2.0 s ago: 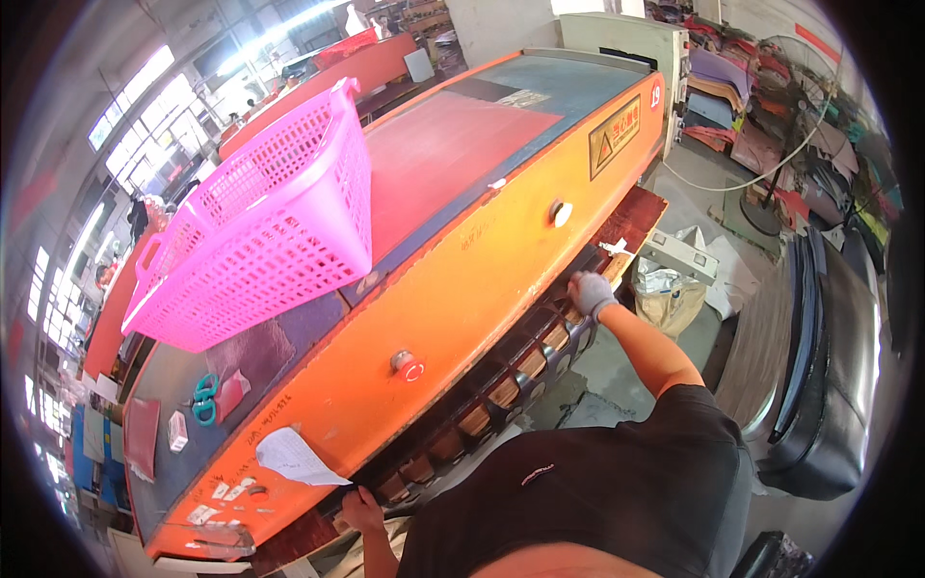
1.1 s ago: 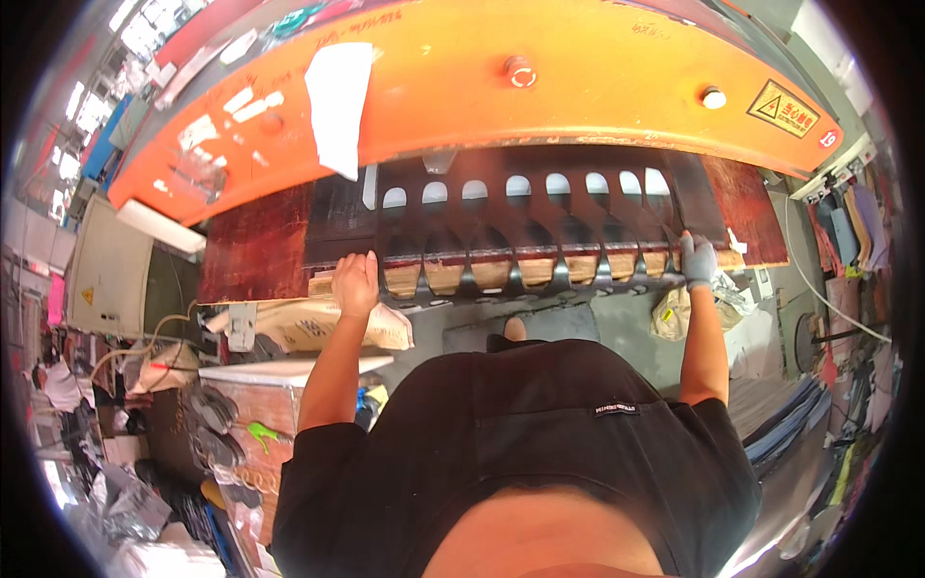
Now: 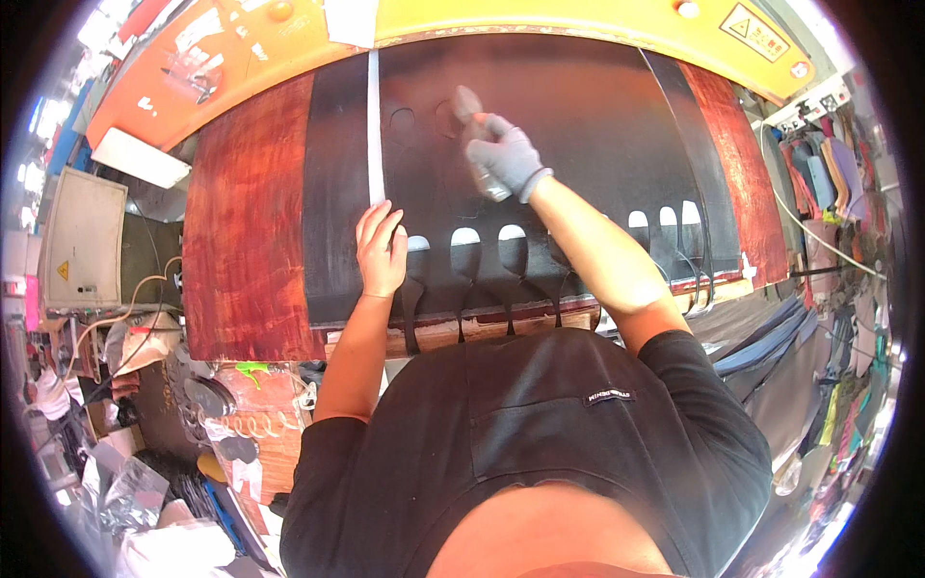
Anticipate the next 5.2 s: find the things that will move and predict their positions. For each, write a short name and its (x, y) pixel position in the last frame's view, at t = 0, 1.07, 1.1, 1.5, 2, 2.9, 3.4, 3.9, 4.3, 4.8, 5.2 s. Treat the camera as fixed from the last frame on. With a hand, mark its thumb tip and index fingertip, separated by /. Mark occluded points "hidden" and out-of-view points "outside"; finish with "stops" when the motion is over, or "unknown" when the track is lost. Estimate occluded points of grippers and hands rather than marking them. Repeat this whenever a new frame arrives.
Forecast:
sole-shaped metal cutting die: (478, 142) (502, 133) (501, 132) (499, 105) (499, 105) (499, 105) (499, 105) (499, 105) (505, 148) (546, 143) (537, 146)
red-brown sliding cutting board: (484, 195) (484, 195) (484, 195) (484, 157) (497, 105) (491, 93) (489, 117) (482, 171) (491, 183) stops
black sheet with sole-shaped cutouts: (532, 188) (532, 188) (532, 188) (526, 156) (509, 113) (504, 105) (509, 115) (526, 165) (533, 184) stops
left hand: (401, 231)/(399, 216) (404, 216)/(401, 199) (405, 215)/(401, 197) (402, 266)/(388, 255) (364, 123)/(358, 140) (365, 83)/(354, 100) (373, 137)/(363, 156) (401, 277)/(387, 291) (408, 225)/(390, 204) (401, 230)/(386, 211) (399, 230)/(385, 211)
right hand: (465, 153)/(472, 124) (491, 166)/(503, 121) (492, 166)/(504, 121) (608, 242)/(619, 226) (650, 55)/(651, 61) (638, 86)/(642, 98) (665, 134)/(667, 147) (706, 234)/(706, 244) (495, 173)/(510, 129) (535, 158)/(545, 120) (529, 161)/(542, 122)

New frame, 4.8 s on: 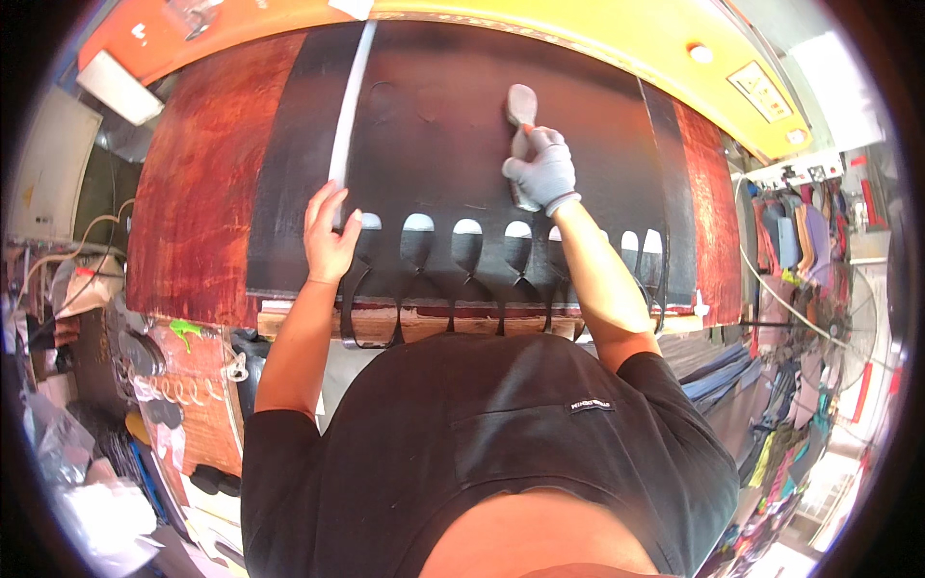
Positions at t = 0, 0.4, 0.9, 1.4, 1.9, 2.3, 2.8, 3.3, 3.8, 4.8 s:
sole-shaped metal cutting die: (523, 144) (514, 144) (515, 145) (510, 146) (476, 124) (476, 124) (476, 124) (476, 124) (476, 124) (547, 387)
red-brown sliding cutting board: (455, 173) (455, 173) (455, 173) (455, 173) (478, 185) (490, 207) (490, 236) (501, 232) (499, 327) (497, 403)
black sheet with sole-shaped cutouts: (499, 181) (499, 181) (499, 181) (499, 181) (507, 192) (506, 221) (501, 256) (506, 251) (510, 334) (505, 394)
left hand: (356, 214)/(344, 192) (353, 214)/(343, 192) (353, 213)/(343, 191) (354, 211)/(342, 190) (344, 285)/(330, 273) (334, 275)/(327, 273) (333, 269)/(327, 267) (335, 265)/(323, 261) (359, 404)/(348, 400) (364, 464)/(359, 459)
right hand: (507, 164)/(528, 127) (500, 166)/(523, 128) (518, 214)/(542, 159) (516, 215)/(539, 163) (604, 231)/(616, 223) (739, 192)/(727, 189) (658, 267)/(658, 272) (661, 276)/(660, 281) (649, 377)/(649, 378) (526, 388)/(555, 348)

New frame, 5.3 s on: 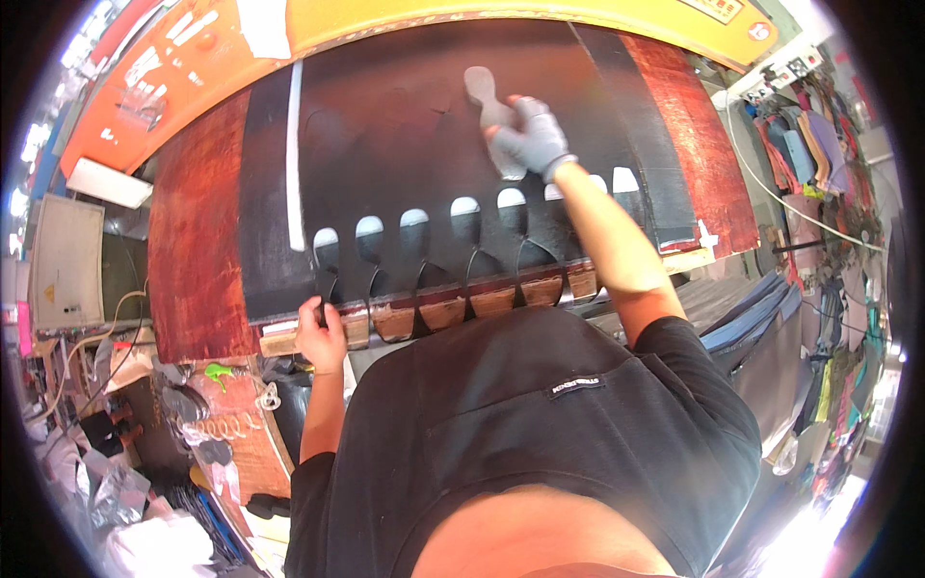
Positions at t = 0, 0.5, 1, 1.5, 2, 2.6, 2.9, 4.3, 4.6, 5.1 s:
sole-shaped metal cutting die: (494, 123) (499, 120) (499, 120) (499, 120) hidden hidden hidden (538, 306) (549, 305) (551, 306)
red-brown sliding cutting board: (448, 166) (445, 173) (453, 159) (460, 177) (480, 197) (468, 238) (480, 235) (465, 314) stops
black sheet with sole-shaped cutouts: (460, 166) (465, 176) (463, 163) (462, 179) (475, 207) (478, 274) (483, 263) (473, 347) stops
left hand: (326, 306)/(318, 300) (320, 249)/(316, 253) (314, 277)/(309, 275) (314, 299)/(314, 306) (309, 280)/(309, 293) (305, 274)/(302, 285) (300, 274)/(297, 286) (357, 482)/(359, 490) stops
right hand: (493, 132)/(513, 99) (618, 145)/(634, 139) (661, 207)/(664, 208) (668, 223)/(667, 229) (731, 139)/(717, 127) (651, 236)/(653, 236) (649, 233)/(652, 240) (541, 384)/(546, 333) (544, 375)/(562, 328) (543, 372)/(561, 327)

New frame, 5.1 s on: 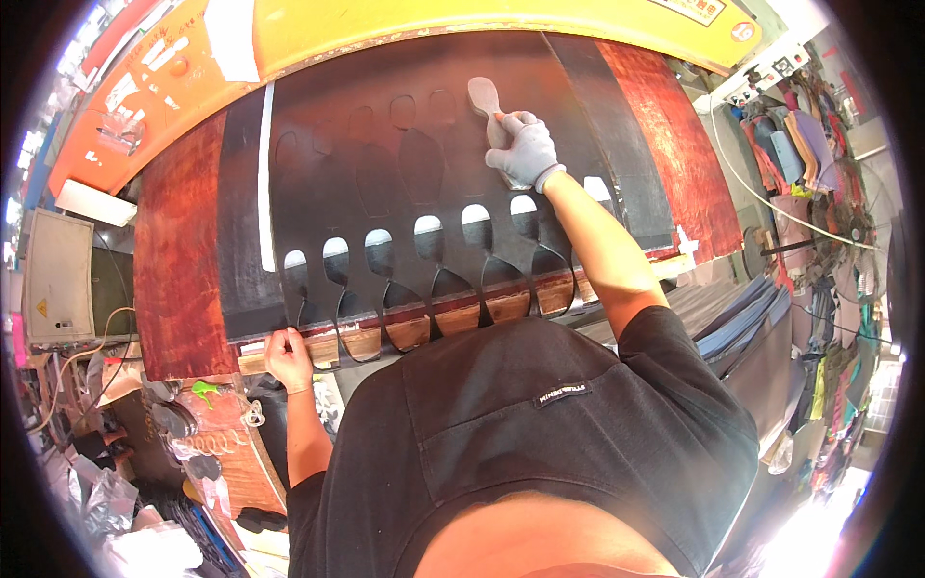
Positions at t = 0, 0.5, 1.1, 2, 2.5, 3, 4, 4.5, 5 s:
sole-shaped metal cutting die: (497, 130) (501, 124) (497, 126) (443, 53) hidden hidden (453, 153) (484, 145) (489, 152)
red-brown sliding cutting board: (423, 178) (423, 178) (423, 178) (408, 113) (412, 132) (397, 113) (401, 190) stops
black sheet with sole-shaped cutouts: (426, 181) (426, 181) (426, 181) (404, 109) (404, 131) (394, 124) (390, 193) stops
left hand: (290, 328)/(292, 343) (289, 322)/(291, 334) (282, 317)/(284, 332) (251, 178)/(249, 195) (247, 157)/(243, 172) (243, 153)/(239, 168) (260, 327)/(260, 341) (259, 347)/(260, 359) (257, 345)/(258, 359)
right hand: (490, 157)/(501, 116) (488, 150)/(501, 109) (498, 140)/(517, 104) (562, 56)/(559, 60) (526, 97)/(534, 107) (523, 94)/(530, 104) (460, 180)/(488, 136) (477, 168)/(492, 131) (483, 174)/(496, 136)

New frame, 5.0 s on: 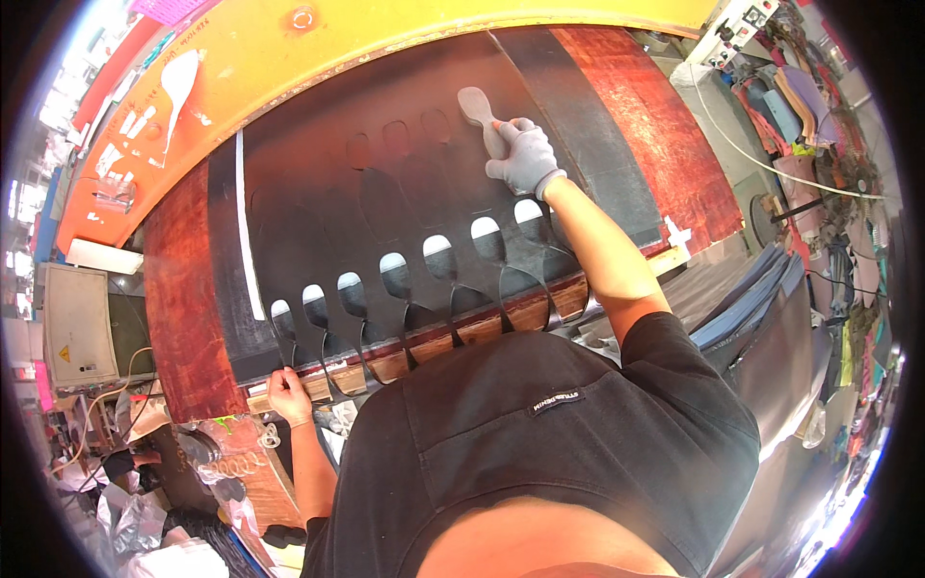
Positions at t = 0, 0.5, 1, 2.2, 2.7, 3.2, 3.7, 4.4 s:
sole-shaped metal cutting die: (493, 137) (498, 115) (498, 115) (498, 115) (498, 115) (573, 151) (586, 102) (589, 130)
red-brown sliding cutting board: (409, 195) (414, 188) (447, 167) (477, 96) (512, 137) (508, 171) stops
black sheet with sole-shaped cutouts: (400, 199) (402, 194) (432, 178) (480, 110) (508, 144) (519, 175) stops
left hand: (286, 367)/(290, 380) (282, 354)/(286, 366) (270, 308)/(272, 325) (310, 155)/(302, 181) (332, 247)/(328, 275) (387, 386)/(382, 406) (371, 387)/(363, 403) (352, 391)/(350, 416)
right hand: (494, 164)/(502, 123) (597, 218)/(608, 199) (620, 175)/(622, 179) (601, 85)/(601, 95) (657, 142)/(656, 150) (600, 134)/(608, 124) (607, 75)/(605, 77) (639, 146)/(626, 122)

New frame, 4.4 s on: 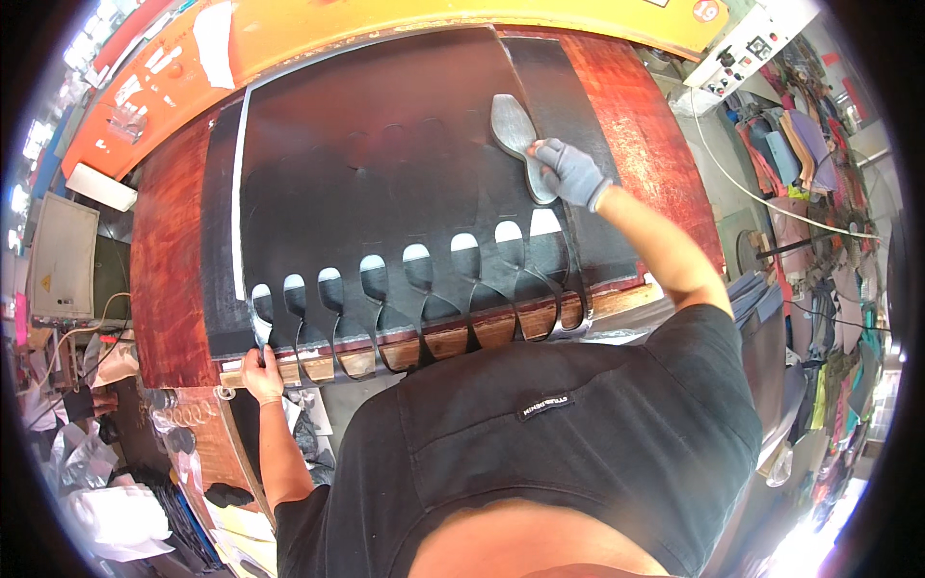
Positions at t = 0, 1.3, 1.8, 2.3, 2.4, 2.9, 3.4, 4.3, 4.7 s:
sole-shaped metal cutting die: (525, 146) (509, 144) (505, 146) (501, 144) (500, 144) (501, 147) (501, 147) hidden hidden
red-brown sliding cutting board: (405, 188) (405, 188) (405, 188) (405, 188) (405, 188) (406, 194) (400, 194) (412, 252) (404, 245)
black sheet with sole-shaped cutouts: (397, 195) (397, 195) (397, 195) (397, 195) (397, 195) (391, 200) (381, 207) (393, 281) (389, 276)
left hand: (266, 346)/(263, 365) (255, 345)/(253, 359) (252, 346)/(249, 361) (251, 348)/(250, 362) (251, 347)/(249, 362) (246, 346)/(246, 361) (245, 338)/(244, 353) (248, 315)/(248, 323) (246, 312)/(243, 318)
right hand: (538, 178)/(532, 151) (524, 199)/(541, 161) (544, 204)/(557, 182) (505, 200)/(521, 157) (502, 200)/(519, 157) (566, 261)/(578, 247) (572, 283)/(579, 290) (589, 243)/(579, 236) (558, 259)/(562, 261)

